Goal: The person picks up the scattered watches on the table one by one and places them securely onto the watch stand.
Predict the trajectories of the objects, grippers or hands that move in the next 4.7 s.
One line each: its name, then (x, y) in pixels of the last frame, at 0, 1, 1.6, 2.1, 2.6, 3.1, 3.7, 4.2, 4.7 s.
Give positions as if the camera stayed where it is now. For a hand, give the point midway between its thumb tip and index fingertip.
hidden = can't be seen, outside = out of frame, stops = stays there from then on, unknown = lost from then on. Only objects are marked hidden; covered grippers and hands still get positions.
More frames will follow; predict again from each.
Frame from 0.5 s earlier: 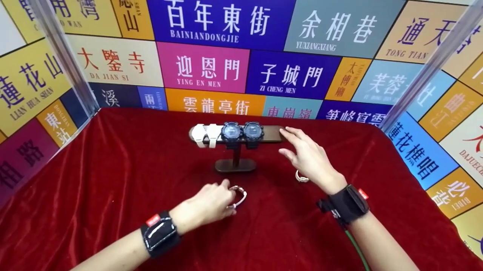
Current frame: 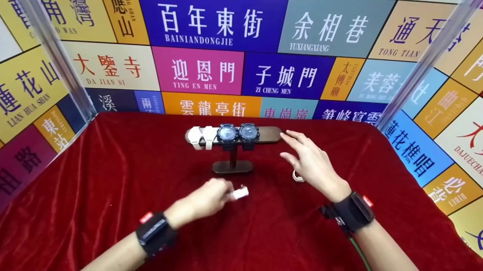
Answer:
white watch with round face: (239, 193) (258, 223) (273, 186) (295, 140) (280, 134) (276, 133) (270, 133) (261, 133) (262, 133)
left hand: (238, 195) (245, 212) (237, 161) (206, 133) stops
right hand: (285, 141) (267, 225) (276, 182) (296, 137) (281, 131) (277, 130) (271, 129) (262, 130) (290, 129)

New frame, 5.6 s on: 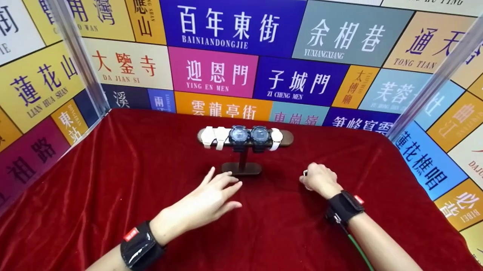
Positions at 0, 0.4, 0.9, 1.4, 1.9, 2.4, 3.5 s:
cream watch with angular face: (307, 179) (308, 180) (283, 178) (283, 208) (283, 206) (279, 201) (292, 137)
left hand: (245, 191) (250, 193) (280, 184) (292, 198) (286, 190) (278, 188) (214, 133)
right hand: (311, 176) (308, 176) (283, 171) (287, 204) (288, 203) (283, 198) (297, 131)

